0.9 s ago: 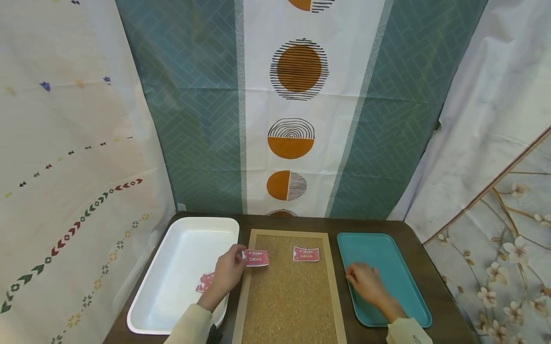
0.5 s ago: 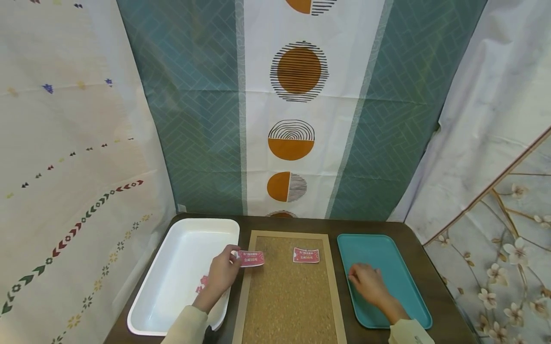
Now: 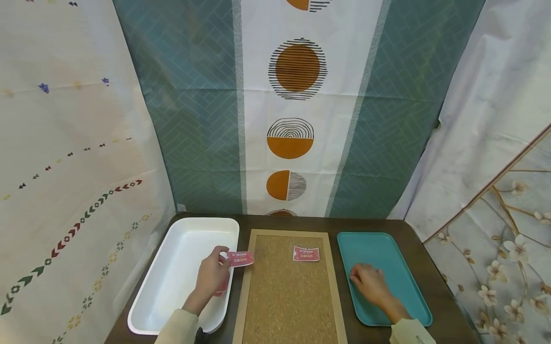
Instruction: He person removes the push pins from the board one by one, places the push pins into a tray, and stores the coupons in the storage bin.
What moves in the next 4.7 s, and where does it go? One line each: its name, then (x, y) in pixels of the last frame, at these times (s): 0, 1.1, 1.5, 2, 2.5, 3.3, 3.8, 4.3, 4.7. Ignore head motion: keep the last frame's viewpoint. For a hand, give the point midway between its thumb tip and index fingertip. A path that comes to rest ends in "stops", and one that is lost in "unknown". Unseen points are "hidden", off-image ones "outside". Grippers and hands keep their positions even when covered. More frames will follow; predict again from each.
pink coupon: (240, 259) (221, 266) (219, 270) stops
left hand: (226, 256) (208, 265) (205, 269) (202, 270) (218, 258) (241, 248) (256, 254) (264, 260) (268, 261)
right hand: (349, 279) (355, 281) (355, 281) (356, 281) (350, 272) (335, 263) (327, 263) (322, 260) (320, 258)

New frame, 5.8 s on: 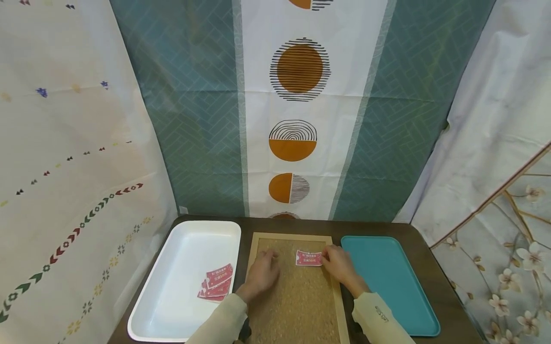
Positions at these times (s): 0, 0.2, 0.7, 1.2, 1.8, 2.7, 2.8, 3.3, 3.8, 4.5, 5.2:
left hand: (275, 262) (277, 261) (280, 259) (283, 258) (289, 257) (293, 256) stops
right hand: (320, 258) (319, 258) (317, 257) (317, 253) (314, 253) (309, 255) stops

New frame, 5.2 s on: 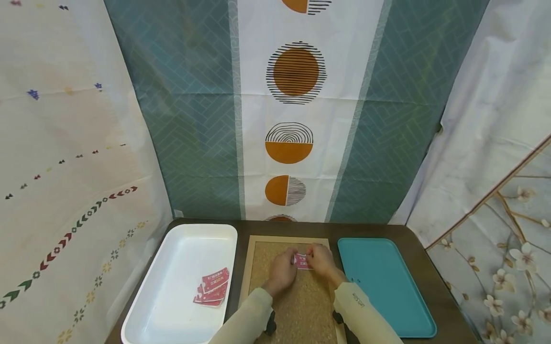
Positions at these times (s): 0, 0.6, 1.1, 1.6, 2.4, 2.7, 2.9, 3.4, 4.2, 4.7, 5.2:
pink coupon: (301, 261) (302, 261) (302, 261) (301, 262) (301, 262) (301, 262) (302, 262) (301, 263) (293, 260) (286, 254) (277, 250)
left hand: (294, 259) (293, 259) (294, 259) (294, 259) (294, 259) (294, 259) (293, 259) (292, 257) (282, 254) (275, 250) (266, 245)
right hand: (305, 257) (304, 258) (303, 256) (304, 258) (303, 258) (304, 258) (303, 257) (305, 257) (311, 261) (315, 261) (322, 264)

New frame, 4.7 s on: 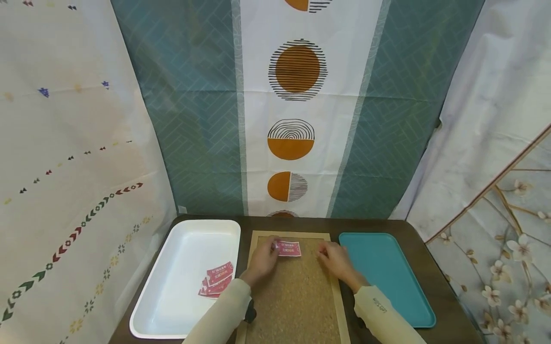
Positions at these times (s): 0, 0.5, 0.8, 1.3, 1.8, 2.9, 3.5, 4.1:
pink coupon: (288, 248) (279, 244) (279, 243) (273, 241) (265, 242) (240, 246) (226, 253) (217, 263)
left hand: (277, 244) (268, 240) (268, 239) (261, 239) (252, 239) (229, 245) (213, 252) (204, 261)
right hand: (316, 255) (324, 258) (328, 258) (334, 262) (338, 263) (347, 267) (351, 270) (354, 271)

